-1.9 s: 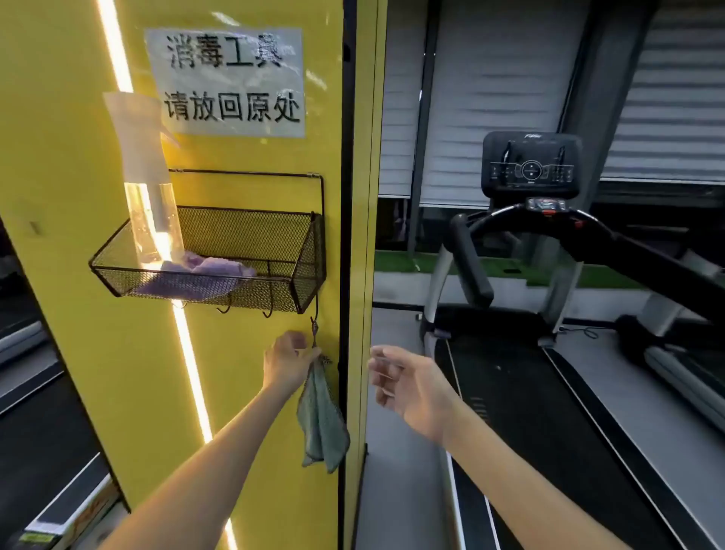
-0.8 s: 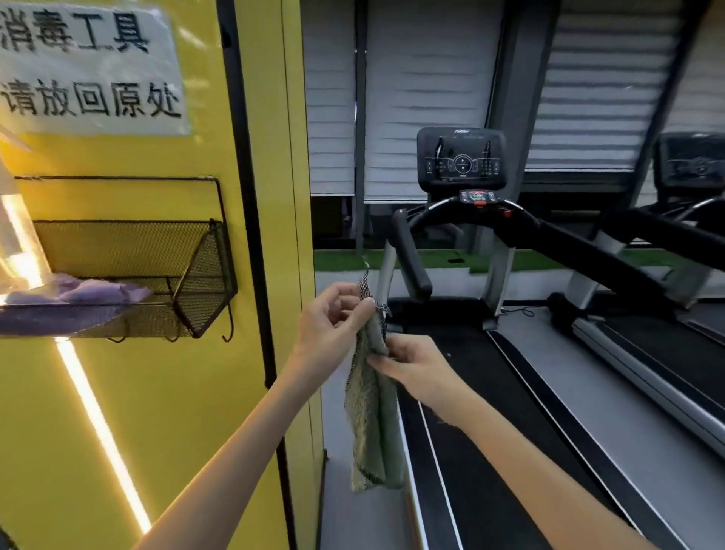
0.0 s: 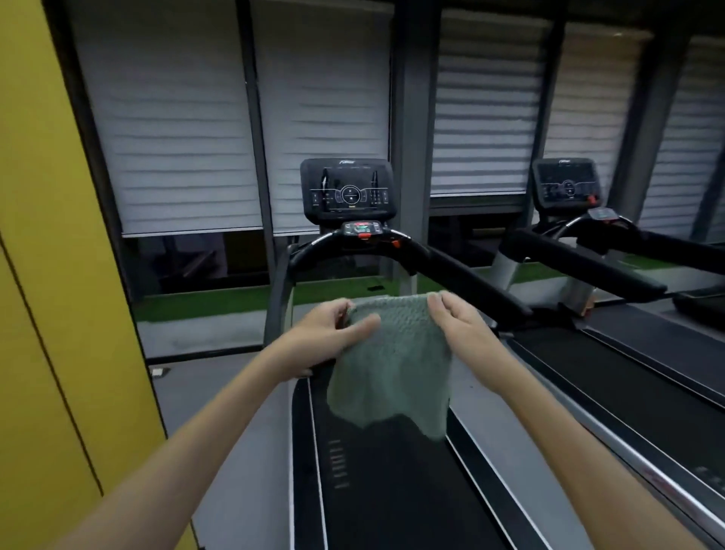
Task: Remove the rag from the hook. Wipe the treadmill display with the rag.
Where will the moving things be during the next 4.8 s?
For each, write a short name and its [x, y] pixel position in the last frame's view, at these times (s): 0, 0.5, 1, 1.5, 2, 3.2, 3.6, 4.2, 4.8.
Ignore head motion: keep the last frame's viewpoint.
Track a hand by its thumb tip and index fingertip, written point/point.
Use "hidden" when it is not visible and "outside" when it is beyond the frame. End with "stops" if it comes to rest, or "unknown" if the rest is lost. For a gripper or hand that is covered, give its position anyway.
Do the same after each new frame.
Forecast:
green rag: [393, 363] [423, 287] [407, 198] [396, 193] [388, 186] [388, 175] [388, 179] [387, 178] [393, 159]
left hand: [384, 323]/[360, 332] [393, 267]/[389, 270] [383, 204]/[380, 193] [384, 183]/[380, 184] [374, 176]/[370, 179] [386, 173]/[377, 171] [389, 183]/[386, 177] [385, 176]/[384, 176] [371, 166]/[366, 159]
right hand: [424, 288]/[426, 316] [443, 273]/[448, 251] [430, 181]/[429, 172] [422, 188]/[417, 192] [403, 177]/[402, 177] [389, 170]/[387, 167] [390, 181]/[387, 174] [388, 175]/[384, 176] [392, 161]/[391, 156]

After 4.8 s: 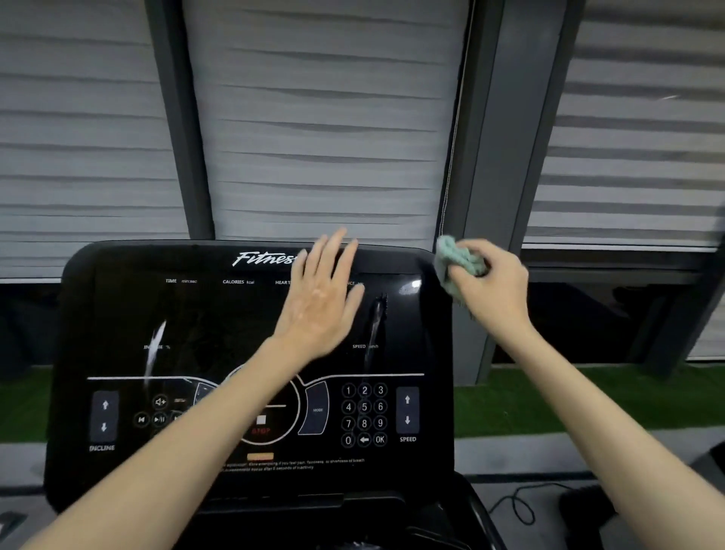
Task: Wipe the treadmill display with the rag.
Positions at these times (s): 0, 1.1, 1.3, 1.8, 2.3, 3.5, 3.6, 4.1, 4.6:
green rag: [458, 263] [429, 387] [419, 308] [424, 417] [419, 314] [409, 264] [407, 283] [399, 441] [386, 259]
left hand: [358, 284]/[346, 245] [344, 277]/[334, 238] [343, 279]/[333, 241] [338, 285]/[331, 247] [339, 286]/[332, 247] [340, 285]/[331, 247] [338, 285]/[331, 247] [336, 285]/[331, 248] [318, 288]/[294, 248]
right hand: [456, 269]/[450, 248] [460, 422]/[412, 386] [459, 333]/[410, 305] [455, 454]/[413, 412] [456, 337]/[412, 307] [443, 286]/[403, 258] [439, 311]/[401, 279] [419, 461]/[383, 442] [417, 283]/[386, 259]

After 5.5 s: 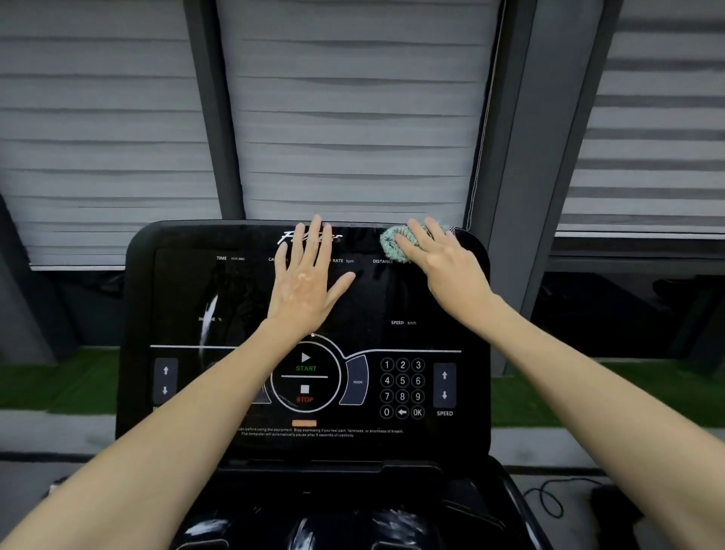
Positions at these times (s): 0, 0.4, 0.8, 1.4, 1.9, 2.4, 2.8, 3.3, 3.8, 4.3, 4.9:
green rag: [408, 240] [408, 430] [405, 274] [393, 436] [386, 239] [362, 412] [356, 247] [332, 436] [334, 247] [305, 381] [294, 389]
left hand: [348, 272]/[322, 230] [348, 272]/[323, 230] [350, 272]/[322, 233] [348, 272]/[324, 233] [332, 272]/[322, 233] [306, 281]/[309, 241] [271, 275]/[272, 238] stops
right hand: [443, 257]/[410, 237] [441, 454]/[402, 434] [435, 278]/[408, 270] [421, 460]/[380, 440] [420, 267]/[383, 234] [389, 440]/[349, 412] [392, 280]/[359, 246] [359, 451]/[323, 433] [371, 274]/[337, 247] [328, 384]/[307, 373] [317, 406]/[290, 392]

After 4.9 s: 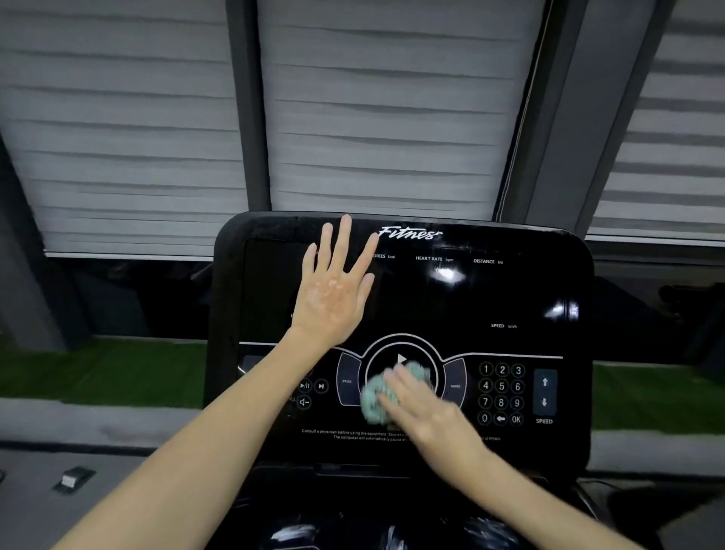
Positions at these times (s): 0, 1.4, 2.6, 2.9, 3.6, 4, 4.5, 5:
green rag: [390, 392] [353, 254] [322, 247] [301, 436] [293, 330] [292, 384] [294, 364] [308, 256]
left hand: [366, 274]/[367, 233] [311, 273]/[319, 238] [272, 273]/[275, 234] [272, 272]/[275, 235] stops
right hand: [418, 411]/[383, 395] [383, 285]/[362, 259] [353, 270]/[326, 244] [331, 484]/[287, 454] [327, 353]/[287, 323] [321, 391]/[285, 377] [328, 385]/[287, 358] [340, 267]/[315, 254]

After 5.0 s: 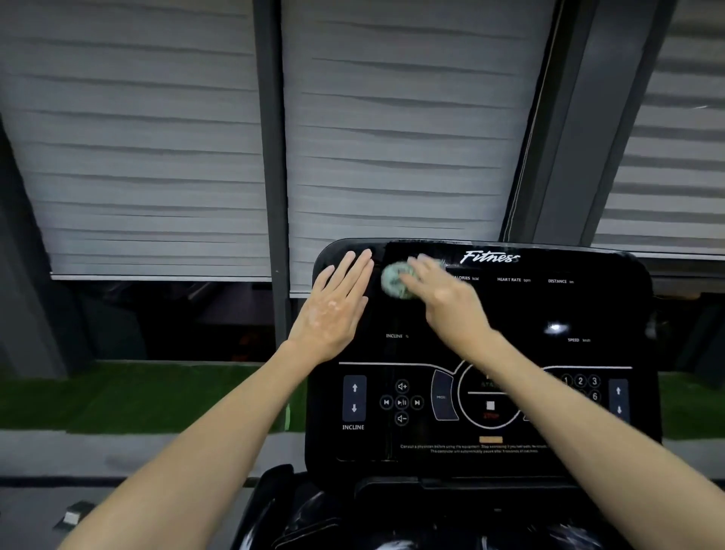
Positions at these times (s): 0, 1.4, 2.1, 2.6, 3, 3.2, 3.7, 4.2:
green rag: [402, 279] [330, 274] [363, 257] [360, 285] [357, 304] [362, 252] [355, 408] [355, 343]
left hand: [362, 297]/[364, 261] [350, 293]/[330, 262] [366, 274]/[371, 253] [359, 308]/[372, 281] [345, 324]/[368, 302] [361, 275]/[373, 248] [335, 433]/[370, 406] [342, 369]/[368, 339]
right hand: [437, 289]/[406, 277] [436, 306]/[429, 282] [411, 277]/[418, 242] [410, 279]/[417, 243] [413, 287]/[420, 252] [412, 287]/[420, 251] [413, 314]/[421, 278] [412, 340]/[419, 303]

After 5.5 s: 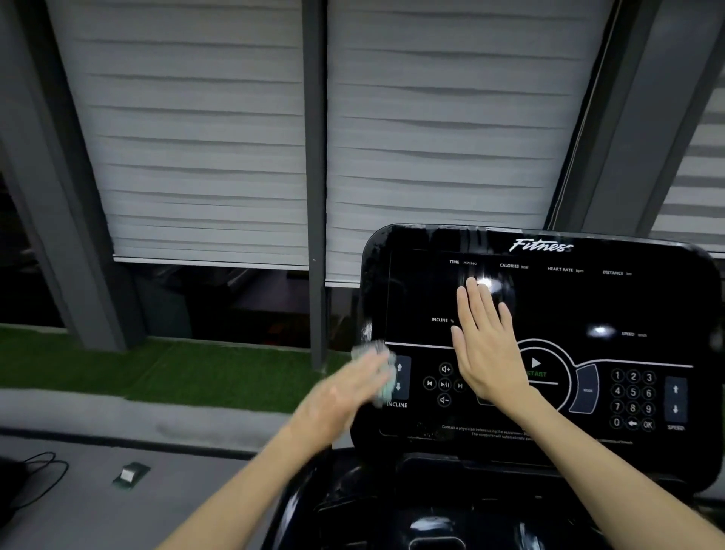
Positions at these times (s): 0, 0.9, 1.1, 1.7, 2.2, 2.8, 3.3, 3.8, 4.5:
green rag: [375, 371] [380, 384] [391, 268] [399, 255] [537, 248] [565, 244] [624, 241] [680, 247] [611, 244]
left hand: [342, 391]/[387, 364] [347, 397]/[391, 376] [362, 286]/[401, 257] [389, 280]/[414, 246] [498, 263]/[550, 243] [554, 255]/[579, 235] [595, 256]/[625, 211] [518, 239]/[494, 224] [471, 242]/[456, 222]
right hand: [459, 326]/[467, 290] [459, 327]/[465, 290] [458, 326]/[466, 291] [457, 327]/[464, 290] [479, 333]/[471, 311] [605, 300]/[607, 268] [630, 260]/[630, 224] [679, 265]/[677, 243] [629, 260]/[622, 235]

